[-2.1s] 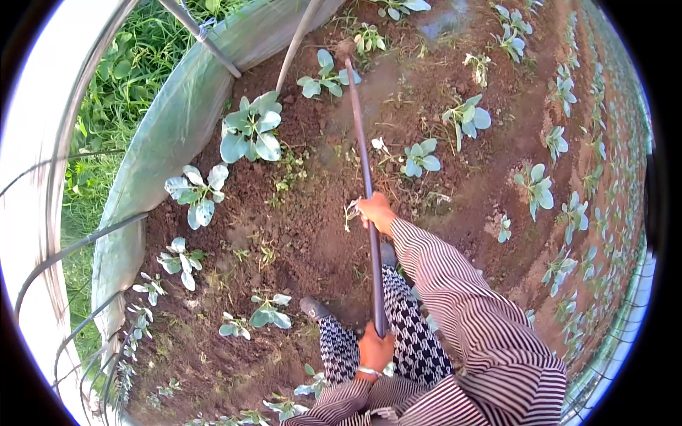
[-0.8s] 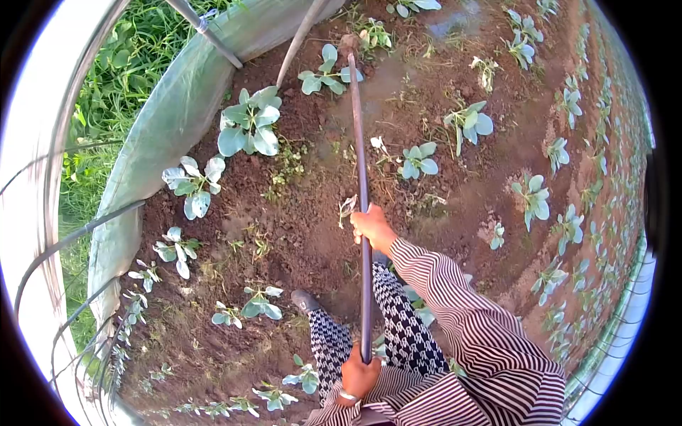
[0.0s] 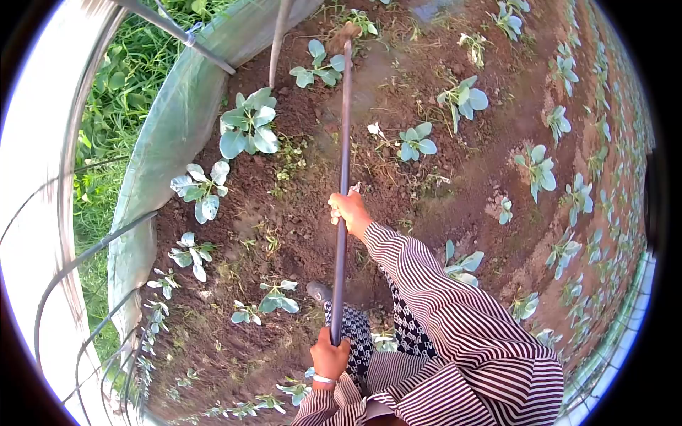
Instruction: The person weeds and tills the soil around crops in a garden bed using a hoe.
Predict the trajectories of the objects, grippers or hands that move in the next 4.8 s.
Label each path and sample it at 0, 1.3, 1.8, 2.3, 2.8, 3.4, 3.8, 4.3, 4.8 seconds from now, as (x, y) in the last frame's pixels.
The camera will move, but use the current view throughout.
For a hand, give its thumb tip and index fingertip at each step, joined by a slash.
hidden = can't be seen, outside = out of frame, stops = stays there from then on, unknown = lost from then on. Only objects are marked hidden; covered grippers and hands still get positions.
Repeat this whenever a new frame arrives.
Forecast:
long-handled hoe: (344, 176) (539, 185) (547, 132) (583, 67) (600, 50) hidden (579, 42) (583, 41) hidden
left hand: (345, 338)/(333, 338) (517, 259)/(508, 255) (579, 176)/(559, 168) (616, 107)/(613, 107) unknown
right hand: (331, 199)/(337, 201) (510, 180)/(511, 187) (528, 126)/(530, 131) (573, 62)/(576, 68) (578, 53)/(581, 55) (588, 49)/(583, 42) (579, 41)/(579, 40) (582, 37)/(581, 38) (571, 14)/(574, 16)

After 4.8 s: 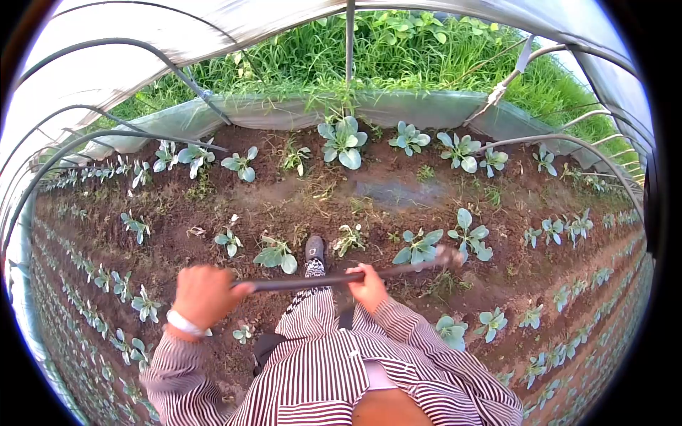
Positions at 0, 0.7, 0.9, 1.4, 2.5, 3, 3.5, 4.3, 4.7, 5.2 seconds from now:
long-handled hoe: (350, 278) (275, 138) (284, 102) (297, 81) (268, 186) (293, 216) (304, 213) (306, 236) (345, 199) (345, 201)
left hand: (250, 291)/(226, 287) (257, 236)/(254, 237) (278, 141)/(276, 145) (293, 93)/(290, 95) (224, 301)/(232, 295) (265, 339)/(259, 341) (298, 319)/(294, 319) (260, 354)/(255, 348) (285, 299)/(279, 297) (306, 293)/(298, 291)
right hand: (361, 264)/(363, 269) (265, 158)/(265, 161) (294, 162)/(290, 164) (376, 252)/(374, 252) (274, 166)/(273, 175) (281, 221)/(287, 226) (298, 223)/(302, 227) (289, 245)/(292, 250) (331, 204)/(333, 208) (334, 213)/(335, 216)

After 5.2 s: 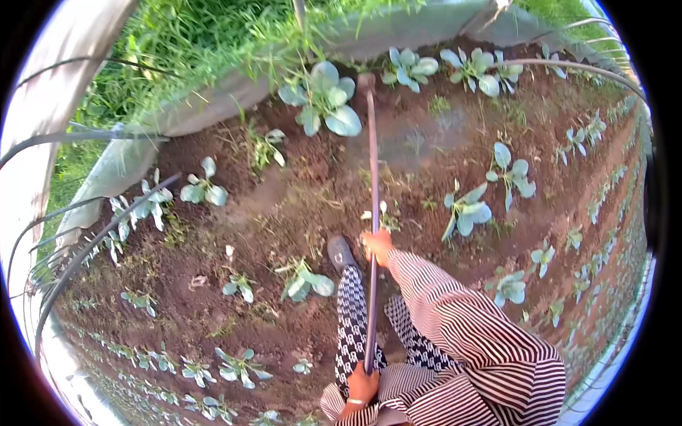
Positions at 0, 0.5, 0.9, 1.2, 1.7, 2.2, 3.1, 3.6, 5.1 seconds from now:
long-handled hoe: (375, 213) (373, 201) (378, 193) (374, 216) (372, 205) (234, 208) (376, 230) (382, 216) (440, 164)
left hand: (376, 369)/(365, 367) (378, 350)/(368, 344) (349, 344)/(341, 341) (367, 374)/(358, 371) (363, 389)/(362, 385) (328, 386)/(328, 383) (329, 389)/(322, 386) (380, 359)/(371, 352) (411, 270)/(403, 267)
right hand: (363, 233)/(367, 238) (366, 218)/(369, 220) (361, 214)/(365, 216) (361, 236)/(365, 240) (357, 211)/(364, 211) (222, 194)/(232, 195) (352, 264)/(359, 272) (371, 241)/(373, 248) (428, 180)/(430, 180)

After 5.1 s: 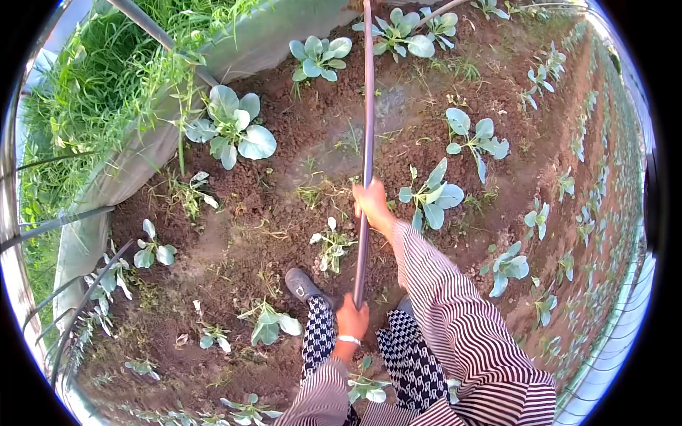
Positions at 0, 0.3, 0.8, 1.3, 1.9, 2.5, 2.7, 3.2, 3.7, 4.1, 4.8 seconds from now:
long-handled hoe: (368, 162) (369, 184) (365, 161) (397, 242) (532, 292) (582, 220) (564, 198) (609, 134) (598, 126) (605, 123) (578, 100)
left hand: (365, 302)/(355, 301) (382, 330)/(373, 326) (379, 292)/(369, 289) (344, 407)/(336, 403) (503, 372)/(503, 361) (616, 297)/(614, 273) (628, 260)/(621, 234) (593, 167)/(589, 158) (608, 142)/(603, 135) (618, 136)/(616, 132) (625, 195)/(622, 196)
right hand: (356, 188)/(360, 187) (361, 213)/(364, 216) (357, 177)/(360, 184) (371, 301)/(374, 294) (507, 299)/(509, 304) (563, 210)/(562, 214) (542, 194)/(543, 199) (616, 124)/(615, 127) (592, 121)/(592, 124) (594, 121)/(598, 126) (584, 112)/(586, 114)

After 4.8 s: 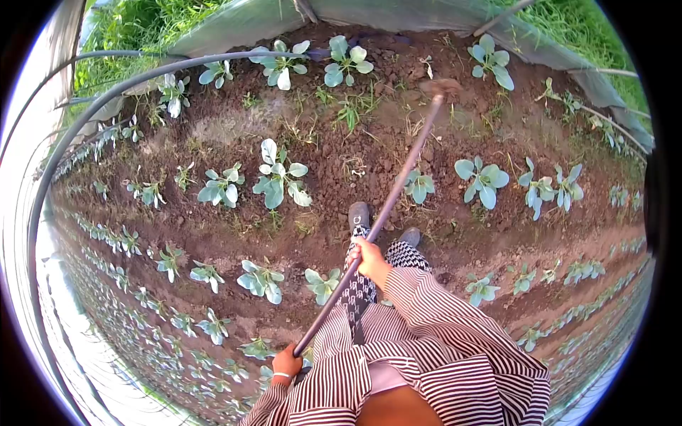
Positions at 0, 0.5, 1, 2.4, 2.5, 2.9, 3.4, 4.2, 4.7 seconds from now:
long-handled hoe: (379, 222) (326, 153) (325, 154) (340, 163) (351, 163) (384, 143) (393, 153) (396, 149) (408, 150)
left hand: (299, 355)/(297, 350) (350, 289)/(345, 287) (352, 284)/(351, 283) (315, 299)/(311, 299) (315, 297)/(311, 297) (346, 270)/(338, 268) (362, 284)/(355, 280) (395, 277)/(387, 272) (383, 284)/(376, 277)
right hand: (353, 237)/(360, 243) (317, 171)/(324, 171) (324, 174)/(329, 176) (322, 188)/(329, 194) (330, 187)/(336, 193) (366, 157)/(373, 163) (376, 173)/(382, 178) (386, 164)/(387, 171) (392, 168)/(398, 172)

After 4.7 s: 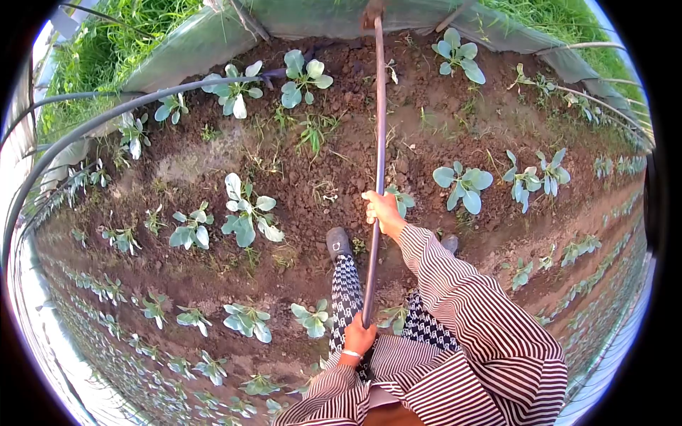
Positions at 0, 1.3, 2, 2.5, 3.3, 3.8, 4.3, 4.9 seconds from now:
long-handled hoe: (380, 173) (429, 164) (434, 142) (437, 153) (499, 165) (501, 159) (516, 173) (508, 175)
left hand: (372, 323)/(363, 317) (392, 303)/(386, 298) (409, 264)/(405, 259) (415, 280)/(409, 276) (436, 294)/(430, 288) (484, 245)/(476, 241) (479, 263)/(474, 260) (491, 269)/(483, 265)
right hand: (364, 196)/(372, 200) (414, 186)/(417, 191) (420, 157)/(422, 163) (424, 172)/(427, 178) (491, 183)/(493, 187) (488, 178)/(490, 182) (498, 198)/(500, 198) (492, 199)/(494, 202)

